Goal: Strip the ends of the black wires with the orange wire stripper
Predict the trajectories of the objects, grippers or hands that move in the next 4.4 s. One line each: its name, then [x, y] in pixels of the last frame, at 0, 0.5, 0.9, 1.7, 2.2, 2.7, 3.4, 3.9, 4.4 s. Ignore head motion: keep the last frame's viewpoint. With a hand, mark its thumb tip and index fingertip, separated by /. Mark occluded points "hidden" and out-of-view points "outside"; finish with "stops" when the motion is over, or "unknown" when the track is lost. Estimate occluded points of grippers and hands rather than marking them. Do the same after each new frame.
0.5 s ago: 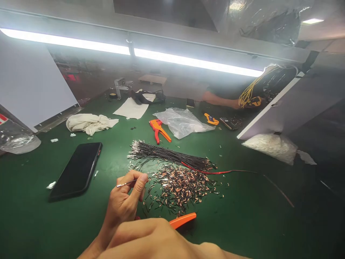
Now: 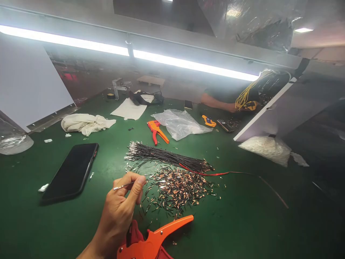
orange and red wire stripper: [154, 243] [154, 243] [154, 243] [154, 243] [154, 243] [154, 243] [175, 199] [188, 191] [184, 206]
black wire with metal terminal: [128, 185] [129, 188] [140, 197] [152, 231] [140, 198] [134, 187] [108, 193] [124, 204] [145, 212]
left hand: [142, 178]/[141, 195] [144, 182]/[146, 194] [155, 188]/[159, 198] [155, 209]/[156, 228] [149, 189]/[149, 206] [146, 182]/[149, 194] [128, 183]/[134, 193] [143, 193]/[148, 205] [158, 202]/[164, 218]

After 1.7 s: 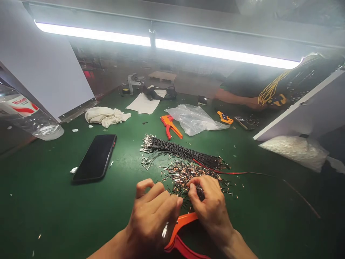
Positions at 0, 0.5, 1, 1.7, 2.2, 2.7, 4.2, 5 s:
orange and red wire stripper: [176, 232] [176, 232] [176, 232] [191, 191] [209, 184] [208, 199] [210, 193] [209, 195]
black wire with metal terminal: [169, 218] [157, 186] [151, 176] [130, 178] [144, 190] [162, 200] [158, 209] [161, 209]
left hand: [172, 198]/[173, 216] [166, 179]/[166, 195] [162, 172]/[165, 184] [147, 171]/[153, 181] [162, 182]/[166, 193] [174, 192]/[180, 208] [163, 198]/[166, 216] [167, 195]/[173, 205]
right hand: [193, 184]/[190, 189] [198, 178]/[196, 187] [185, 199]/[184, 195] [204, 226]/[192, 197] [214, 214]/[191, 202] [213, 247]/[180, 209] [216, 238]/[187, 198] [211, 238]/[182, 202]

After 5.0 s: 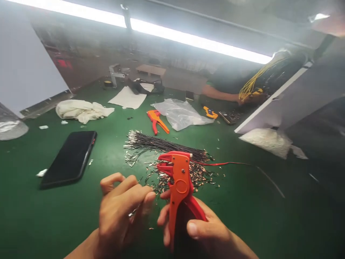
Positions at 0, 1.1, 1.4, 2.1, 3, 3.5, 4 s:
orange and red wire stripper: [181, 187] [174, 200] [172, 200] [177, 199] [181, 197] [176, 200] [174, 203]
black wire with metal terminal: [138, 206] [135, 217] [141, 228] [156, 221] [161, 217] stops
left hand: [145, 191]/[151, 201] [142, 198]/[147, 219] [148, 204]/[146, 232] [151, 213]/[152, 227] [148, 218]/[149, 232] [146, 218]/[147, 239] [147, 218]/[148, 234]
right hand: [187, 229]/[162, 197] [185, 242]/[158, 214] [183, 243]/[159, 220] [181, 230]/[169, 235] [185, 224]/[170, 234] [182, 232]/[170, 240] [174, 226]/[164, 237]

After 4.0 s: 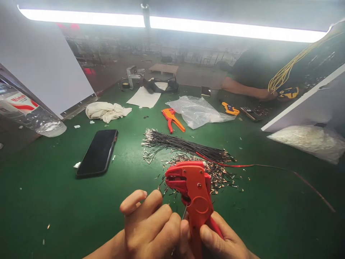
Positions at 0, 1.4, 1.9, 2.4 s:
orange and red wire stripper: [199, 204] [209, 195] [206, 202] [205, 206]
black wire with metal terminal: [183, 215] [155, 224] [158, 174] [163, 176]
left hand: [171, 215]/[174, 231] [161, 201]/[165, 223] [155, 169]/[155, 194] [158, 167]/[159, 193]
right hand: [200, 228]/[188, 236] [219, 225]/[188, 218] [221, 246]/[188, 227] [199, 215]/[179, 200]

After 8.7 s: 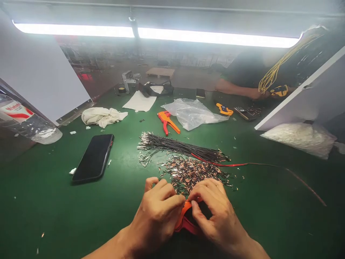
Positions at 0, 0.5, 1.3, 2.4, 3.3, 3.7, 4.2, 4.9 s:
black wire with metal terminal: [185, 201] [184, 196] [184, 196] [164, 175] [159, 172] [158, 172] [159, 172] [160, 169]
left hand: [179, 197]/[187, 204] [179, 200]/[185, 209] [179, 200]/[183, 214] [163, 176]/[164, 176] [152, 172]/[152, 181] [152, 174]/[152, 182] [155, 174]/[153, 181] [176, 199]/[181, 206]
right hand: [197, 199]/[192, 205] [193, 192]/[189, 198] [194, 189]/[188, 193] [192, 180]/[189, 179] [200, 178]/[192, 179] [198, 178]/[192, 180] [201, 179]/[196, 182] [189, 198]/[186, 179]

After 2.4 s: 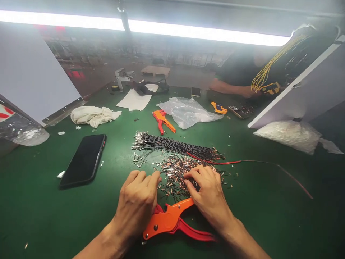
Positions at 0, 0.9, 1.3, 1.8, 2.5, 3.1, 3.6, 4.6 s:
orange and red wire stripper: [172, 218] [172, 218] [172, 218] [172, 218] [172, 218] [172, 219] [190, 187] [177, 193]
black wire with metal terminal: [159, 176] [153, 173] [153, 173] [154, 172] [155, 169] [156, 166] [147, 163] hidden
left hand: [157, 177]/[159, 177] [146, 173]/[147, 182] [146, 175]/[147, 183] [149, 175]/[148, 182] [171, 200]/[176, 207] [152, 169]/[157, 172] [142, 165]/[147, 169] [158, 193]/[166, 204]
right hand: [188, 179]/[184, 179] [195, 177]/[187, 178] [193, 178]/[187, 180] [196, 179]/[191, 182] [184, 199]/[180, 179] [188, 248]/[178, 200] [200, 203]/[191, 187] [186, 234]/[168, 218]

